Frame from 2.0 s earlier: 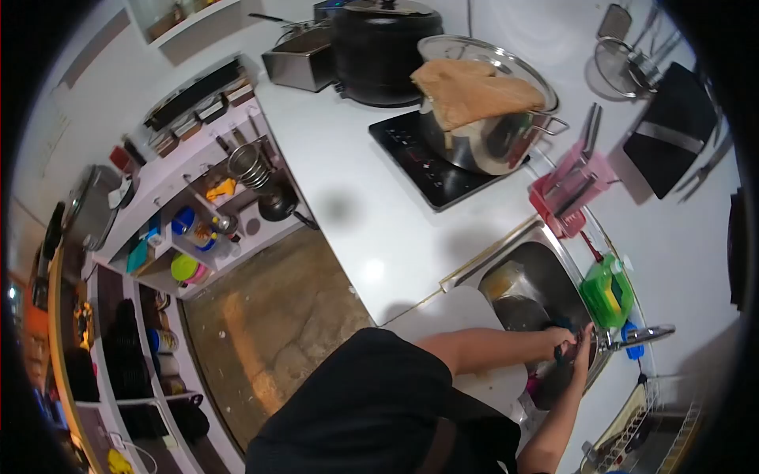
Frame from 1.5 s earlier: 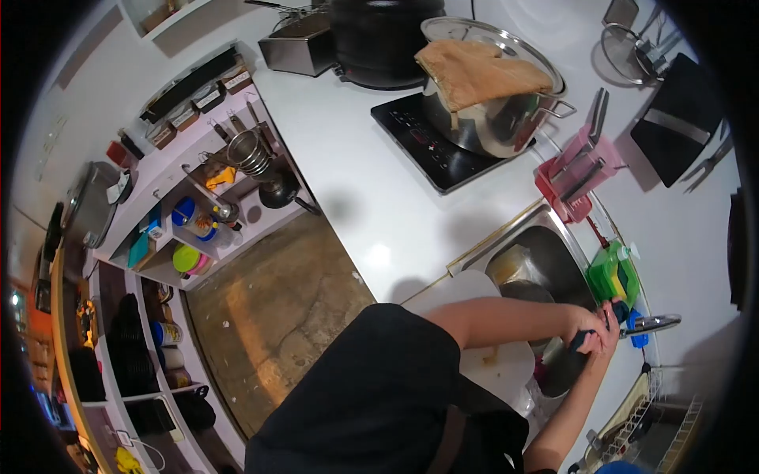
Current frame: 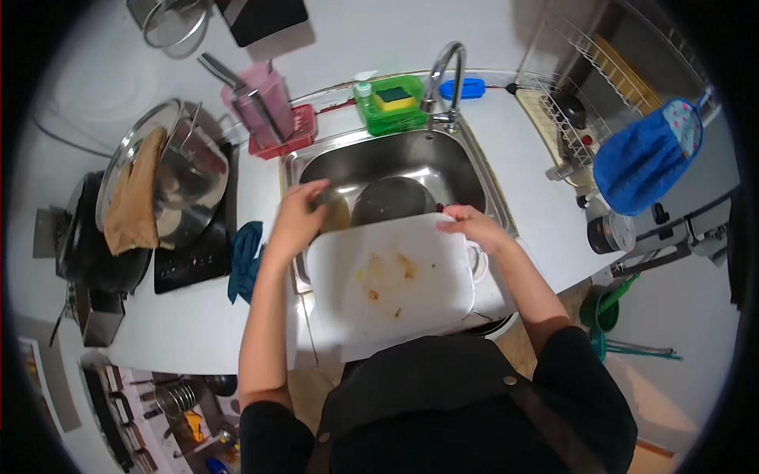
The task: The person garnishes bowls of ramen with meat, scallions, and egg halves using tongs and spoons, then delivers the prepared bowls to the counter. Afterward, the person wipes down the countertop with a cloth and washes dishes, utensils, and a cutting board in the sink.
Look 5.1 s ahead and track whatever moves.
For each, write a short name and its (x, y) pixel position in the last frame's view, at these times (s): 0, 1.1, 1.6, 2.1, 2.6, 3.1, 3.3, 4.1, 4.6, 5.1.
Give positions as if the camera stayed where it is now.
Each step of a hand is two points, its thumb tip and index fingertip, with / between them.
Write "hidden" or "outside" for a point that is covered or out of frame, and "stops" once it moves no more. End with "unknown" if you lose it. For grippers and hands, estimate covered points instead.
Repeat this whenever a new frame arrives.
white cutting board: (393, 282) (394, 184) (424, 183) (429, 210) (454, 194) (439, 192) (439, 208) (485, 206) (443, 196) (403, 201)
yellow and green sponge: (395, 98) (409, 101) (419, 92) (414, 134) (421, 168) (479, 174) (434, 142) (389, 88) (441, 96) (441, 96)
left hand: (324, 209)/(326, 183) (410, 100)/(404, 96) (424, 103)/(418, 85) (410, 136)/(404, 122) (409, 179)/(414, 162) (478, 184)/(485, 168) (443, 135)/(446, 125) (398, 61)/(395, 72) (432, 137)/(435, 148) (362, 198)/(375, 165)
right hand: (440, 225)/(437, 225) (420, 132)/(419, 149) (461, 135)/(453, 140) (486, 176)/(474, 175) (521, 174)/(509, 178) (512, 172)/(503, 182) (488, 170)/(479, 175) (532, 157)/(528, 169) (459, 157)/(458, 159) (408, 172)/(422, 151)

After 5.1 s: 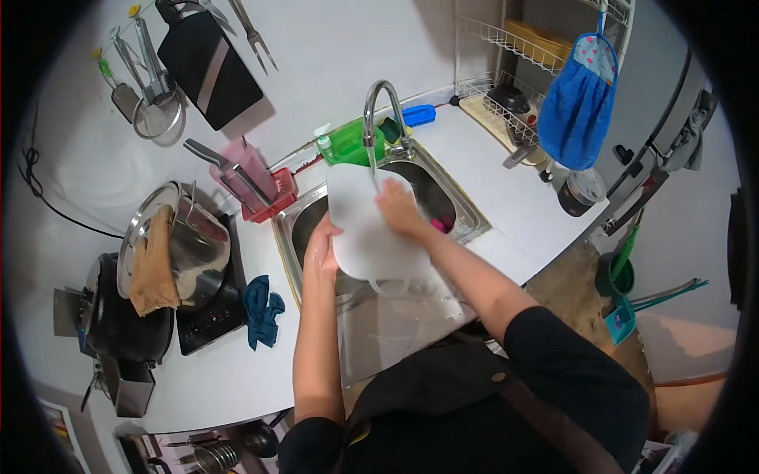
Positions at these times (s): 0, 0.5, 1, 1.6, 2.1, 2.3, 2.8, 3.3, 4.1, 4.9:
white cutting board: (375, 225) (422, 211) (455, 208) (269, 185) outside outside hidden hidden hidden hidden
round metal mesh strainer: (378, 240) (378, 240) (378, 240) (378, 240) (378, 240) (378, 240) (378, 240) (378, 240) (378, 240) (355, 245)
left hand: (339, 230)/(344, 202) (391, 224)/(405, 225) (405, 235)/(420, 201) (245, 217)/(247, 214) outside outside/(244, 6) (283, 244)/(286, 237) (253, 328)/(246, 320) (372, 234)/(377, 229) (378, 119)/(380, 119)
right hand: (377, 202)/(385, 181) (429, 211)/(426, 191) (515, 182)/(492, 185) (379, 196)/(375, 201) (443, 179)/(439, 186) (467, 187)/(463, 192) (381, 178)/(380, 173) (387, 192)/(390, 177) (395, 162)/(387, 168) (355, 209)/(358, 213)

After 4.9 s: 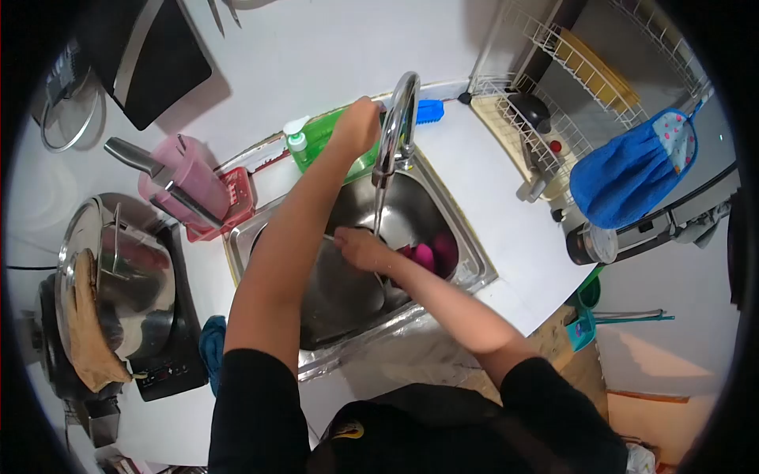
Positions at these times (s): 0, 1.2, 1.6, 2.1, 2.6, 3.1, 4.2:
yellow and green sponge: (382, 117) (341, 141) (341, 141) (331, 145) stops
green soap dispenser caddy: (328, 142) (332, 155) (330, 156) (325, 157) (331, 156) (331, 155) (348, 207)
round metal mesh strainer: (333, 287) (359, 278) stops
left hand: (380, 119)/(383, 118) (325, 99)/(315, 90) (292, 115)/(289, 117) (290, 120)/(279, 117) (289, 120)/(277, 118) (288, 116)/(276, 116) (303, 154)/(299, 162)
right hand: (336, 244)/(339, 246) (354, 214)/(354, 224) (353, 193)/(351, 194) (352, 138)/(341, 125) (392, 170)/(390, 170) (356, 232)/(351, 244) (375, 213)/(358, 211)

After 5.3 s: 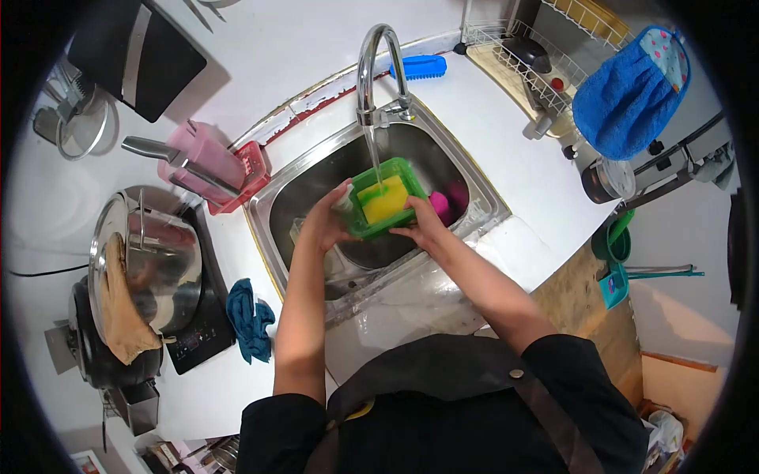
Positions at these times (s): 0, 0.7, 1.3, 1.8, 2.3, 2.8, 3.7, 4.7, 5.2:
yellow and green sponge: (383, 199) (383, 199) (383, 199) (383, 199) (333, 110) (325, 98) (329, 96) (338, 131) (387, 200)
green soap dispenser caddy: (383, 199) (387, 200) (347, 168) (309, 120) stops
round metal mesh strainer: (379, 246) (379, 246) (379, 246) (379, 246) (379, 246) (376, 224) (339, 213) (354, 308) (371, 228)
left hand: (343, 182)/(354, 179) (353, 181)/(354, 178) (227, 229)/(230, 221) (294, 169)/(294, 158) (341, 109)/(325, 102) (314, 93)/(313, 87) (331, 100)/(326, 113) (320, 169)/(307, 150) (384, 243)/(360, 216)
right hand: (404, 202)/(406, 192) (410, 201)/(405, 196) (381, 155)/(372, 160) (331, 113)/(332, 117) (386, 153)/(384, 135) (403, 187)/(410, 190) (364, 140)/(370, 150) (391, 161)/(394, 177) (429, 150)/(413, 148)

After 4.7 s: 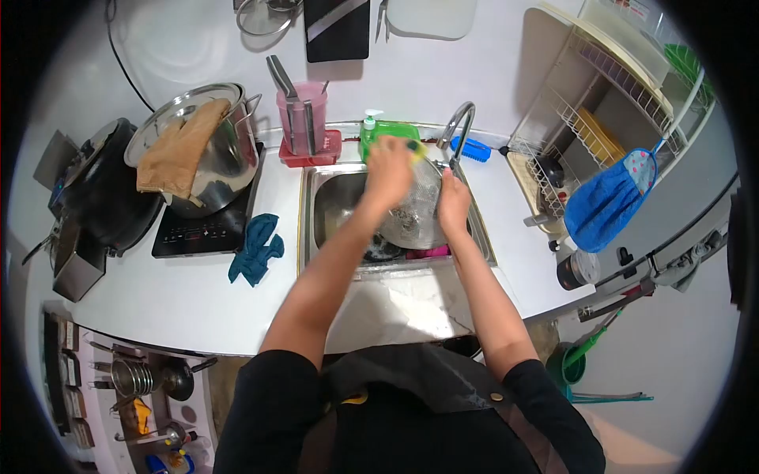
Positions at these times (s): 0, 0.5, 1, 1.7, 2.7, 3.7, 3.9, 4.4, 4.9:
yellow and green sponge: (414, 150) (420, 210) (424, 245) (417, 242) (380, 199) (342, 224) (379, 180) (422, 194) (390, 158)
round metal mesh strainer: (414, 207) (415, 206) (411, 200) (398, 192) (412, 192) (404, 205) (413, 211) (391, 200) (402, 205)
left hand: (407, 154)/(405, 141) (427, 207)/(416, 191) (422, 248)/(426, 240) (418, 234)/(426, 223) (387, 211)/(393, 201) (348, 195)/(346, 202) (381, 176)/(382, 164) (426, 171)/(416, 170) (390, 143)/(382, 152)
right hand: (448, 171)/(440, 186) (460, 194)/(450, 189) (457, 195)/(456, 161) (440, 191)/(436, 161) (454, 195)/(450, 163) (460, 216)/(440, 212) (469, 205)/(448, 211) (433, 185)/(420, 202) (434, 190)/(434, 207)

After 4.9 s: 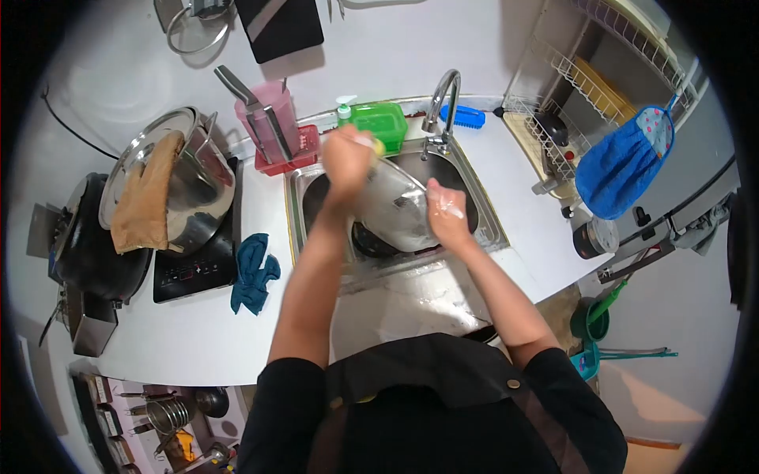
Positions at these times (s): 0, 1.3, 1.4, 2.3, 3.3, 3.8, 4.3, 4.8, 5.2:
yellow and green sponge: (374, 147) (412, 225) (391, 203) (376, 145) (343, 179) (354, 173) (419, 186) (357, 210) (362, 205)
round metal mesh strainer: (394, 206) (519, 186) stops
black bowl: (374, 242) (402, 198) (401, 204) (379, 206) (395, 179) (399, 193) (399, 203) (382, 190) (389, 188)
left hand: (368, 136)/(361, 147) (402, 237)/(403, 229) (381, 215)/(386, 205) (379, 151)/(365, 143) (350, 165)/(371, 164) (353, 156)/(368, 158) (425, 155)/(416, 162) (352, 202)/(361, 194) (359, 199)/(350, 199)
right hand: (427, 184)/(430, 203) (433, 188)/(424, 193) (429, 185)/(421, 193) (410, 198)/(401, 189) (436, 191)/(423, 175) (439, 188)/(427, 180) (424, 191)/(410, 183) (400, 195)/(395, 191) (407, 189)/(400, 188)

